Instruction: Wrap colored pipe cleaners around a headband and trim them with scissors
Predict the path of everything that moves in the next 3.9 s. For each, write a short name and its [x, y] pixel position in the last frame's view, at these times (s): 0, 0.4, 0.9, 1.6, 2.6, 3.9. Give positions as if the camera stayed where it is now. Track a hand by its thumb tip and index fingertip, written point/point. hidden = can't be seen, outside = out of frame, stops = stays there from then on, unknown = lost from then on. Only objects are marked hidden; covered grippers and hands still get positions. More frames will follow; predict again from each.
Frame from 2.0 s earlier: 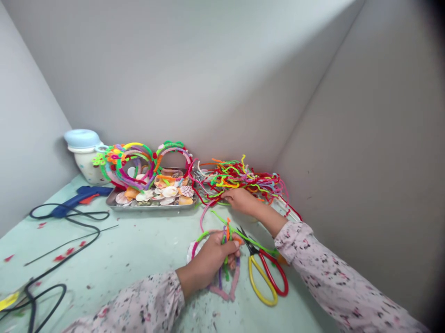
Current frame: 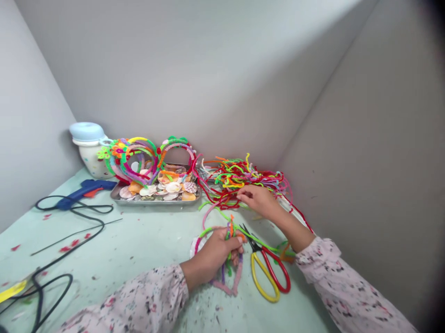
small bunch of short orange, green and purple pipe cleaners: [231, 239] [231, 238] [220, 229] [217, 228] [219, 229] [221, 232]
scissors with red and yellow handles: [265, 264] [265, 264] [267, 270] [273, 235] [272, 230] [272, 230]
bunch of green and orange pipe cleaner pieces: [284, 252] [284, 252] [284, 252] [284, 252] hidden [304, 136]
left hand: [246, 239]/[242, 242] [245, 238]/[242, 244] [231, 217]/[232, 223] [229, 218]/[228, 222] [234, 222]/[231, 225] [235, 223]/[231, 229]
right hand: [239, 196]/[238, 197] [240, 212]/[235, 206] [246, 248]/[239, 231] [267, 216]/[261, 205] unknown

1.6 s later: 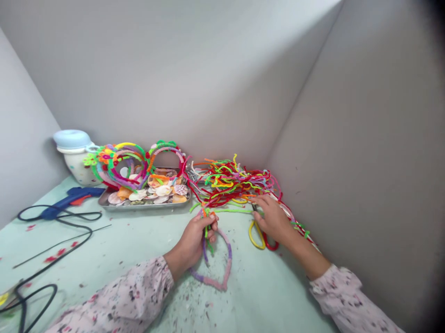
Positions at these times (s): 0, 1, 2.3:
bunch of green and orange pipe cleaner pieces: [299, 228] hidden [283, 135]

